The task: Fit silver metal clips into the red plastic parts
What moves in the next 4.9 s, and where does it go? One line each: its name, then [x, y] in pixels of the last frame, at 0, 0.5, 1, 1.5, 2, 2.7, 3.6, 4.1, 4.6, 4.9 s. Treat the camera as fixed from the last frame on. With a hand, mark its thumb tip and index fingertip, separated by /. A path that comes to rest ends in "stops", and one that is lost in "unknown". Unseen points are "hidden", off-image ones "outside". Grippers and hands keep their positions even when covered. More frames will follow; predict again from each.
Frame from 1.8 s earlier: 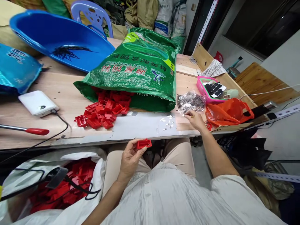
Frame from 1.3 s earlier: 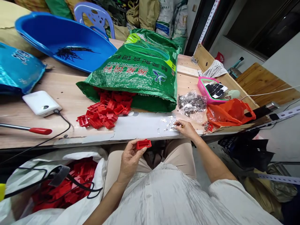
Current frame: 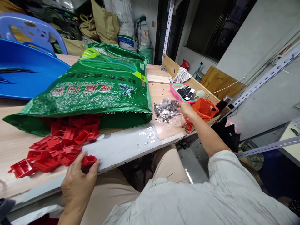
clear bag of metal clips: [167, 112] [165, 112] [166, 110] [131, 153] [130, 165] [132, 159] [133, 162] [133, 161] [125, 152] [129, 150]
left hand: [100, 158]/[87, 149] [95, 161]/[80, 152] [116, 159]/[105, 147] [119, 155]/[134, 143] [135, 161]/[135, 145] [126, 150]/[137, 147] [132, 151]/[140, 148] [132, 152]/[135, 143] [134, 155]/[125, 136] [137, 153]/[129, 136]
right hand: [177, 109]/[176, 106] [165, 104]/[164, 102] [165, 101]/[165, 101] [133, 139]/[134, 135] [121, 153]/[127, 146] [124, 142]/[127, 140] [126, 143]/[131, 139] [129, 142]/[132, 139] [136, 142]/[138, 140] [135, 136]/[139, 134]

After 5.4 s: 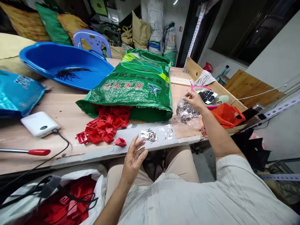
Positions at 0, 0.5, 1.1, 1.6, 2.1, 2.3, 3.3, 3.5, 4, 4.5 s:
red plastic part: [120, 142] [120, 142] [120, 143] [121, 143] [127, 145] [130, 146] [139, 147] [141, 148] [135, 147] [136, 146]
left hand: [146, 150]/[138, 136] [119, 153]/[102, 148] [127, 145]/[112, 135] [127, 142]/[121, 134] unknown
right hand: [183, 99]/[185, 99] [182, 113]/[180, 111] [155, 139]/[155, 137] [152, 134]/[151, 134] [153, 144]/[153, 143] [153, 141]/[152, 141] [145, 150]/[145, 152] [146, 152]/[146, 149] [148, 148]/[143, 146] [146, 148]/[143, 149]

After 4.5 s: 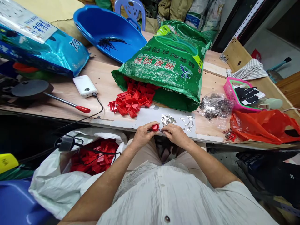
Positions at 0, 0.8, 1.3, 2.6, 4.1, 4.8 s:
red plastic part: [155, 128] [154, 128] [154, 129] [156, 136] hidden hidden
left hand: [158, 132]/[159, 124] [158, 132]/[158, 126] [158, 133]/[158, 126] [153, 132]/[153, 134] [127, 125]/[123, 118] [130, 117]/[128, 111]
right hand: [164, 132]/[161, 131] [164, 132]/[162, 132] [164, 133]/[161, 131] [162, 140]/[156, 131] [182, 118]/[180, 118] [183, 117]/[182, 117]

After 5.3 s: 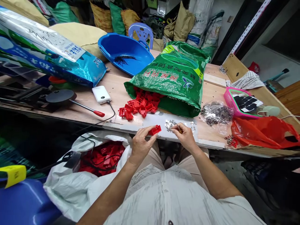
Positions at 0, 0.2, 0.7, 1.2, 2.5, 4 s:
red plastic part: [155, 130] [160, 133] [163, 136] [164, 137] [169, 144] [162, 140]
left hand: [156, 133]/[155, 127] [161, 136]/[161, 130] [166, 139]/[167, 133] [167, 140]/[168, 134] [168, 147]/[172, 142] [162, 142]/[161, 135]
right hand: [172, 129]/[172, 130] [169, 132]/[168, 133] [170, 135]/[167, 135] [171, 137]/[167, 137] [173, 142]/[175, 138] [179, 131]/[180, 130]

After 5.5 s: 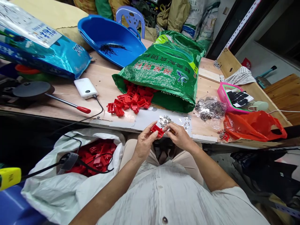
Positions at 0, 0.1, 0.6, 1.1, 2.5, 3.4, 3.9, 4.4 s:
red plastic part: [157, 131] [158, 131] [158, 132] [159, 131] [157, 128] [155, 134] [156, 137] hidden
left hand: [158, 132]/[157, 122] [158, 131]/[157, 122] [160, 132]/[160, 124] [161, 136]/[159, 125] [159, 131]/[161, 126] [153, 130]/[152, 134] [153, 132]/[155, 133] unknown
right hand: [167, 132]/[164, 133] [167, 132]/[163, 132] [166, 136]/[163, 138] [166, 135]/[163, 130] [165, 132]/[162, 133] [162, 136]/[155, 129] [162, 135]/[155, 133] [179, 126]/[177, 125]

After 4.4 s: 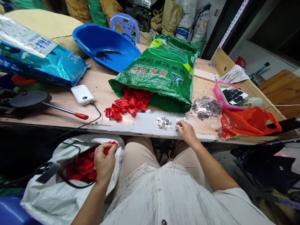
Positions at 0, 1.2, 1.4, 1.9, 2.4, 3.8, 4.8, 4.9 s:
red plastic part: hidden hidden [140, 125] [149, 134] [153, 135] [164, 142] [160, 148] [157, 144]
small yellow-handled screwdriver: hidden hidden hidden hidden hidden [176, 136] [172, 143] [175, 138]
silver metal clip: hidden [173, 122] [164, 124] [155, 130] [159, 128] hidden hidden hidden
right hand: [176, 126]/[175, 125] [175, 122]/[175, 123] [166, 125]/[166, 126] [157, 132]/[155, 133] [163, 130]/[160, 130] [169, 141]/[171, 138] [167, 149]/[167, 144] [168, 141]/[168, 138]

